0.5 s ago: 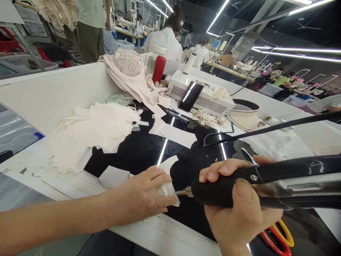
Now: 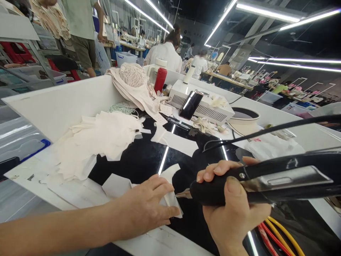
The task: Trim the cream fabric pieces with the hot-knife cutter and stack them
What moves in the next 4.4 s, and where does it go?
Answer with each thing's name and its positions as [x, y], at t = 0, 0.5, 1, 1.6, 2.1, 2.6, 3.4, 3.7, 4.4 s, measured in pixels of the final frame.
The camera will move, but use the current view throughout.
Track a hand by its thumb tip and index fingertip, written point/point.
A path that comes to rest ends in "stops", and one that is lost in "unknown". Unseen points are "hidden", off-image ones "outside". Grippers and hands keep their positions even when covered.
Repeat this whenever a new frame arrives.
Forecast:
black hot-knife cutter: [264, 183] [262, 195] [271, 196] [270, 197] [270, 195] [261, 181] [259, 180] [259, 180] [254, 172]
cream fabric piece: [163, 201] [163, 211] [161, 207] [160, 209] [160, 209] [160, 210] [155, 218] [153, 216] [152, 217]
left hand: [171, 221]/[181, 211] [169, 216]/[170, 201] [162, 206]/[170, 196] [160, 209]/[168, 196] [161, 209]/[173, 206] [161, 210]/[174, 206] [166, 210]/[170, 195] [162, 199]/[169, 193] [158, 199]/[167, 196]
right hand: [223, 171]/[244, 160] [232, 187]/[252, 174] [233, 187]/[255, 173] [235, 189]/[255, 173] [234, 184]/[255, 171] [223, 172]/[243, 162] [220, 172]/[241, 160] [222, 173]/[243, 161] [217, 163]/[237, 153]

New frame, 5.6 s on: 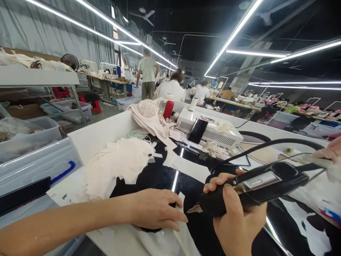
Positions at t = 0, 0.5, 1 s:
black hot-knife cutter: [250, 189] [280, 197] [280, 197]
cream fabric piece: [163, 240] [165, 230] [213, 253]
left hand: [179, 231]/[187, 221] [174, 206]/[175, 213] [222, 222]/[214, 225]

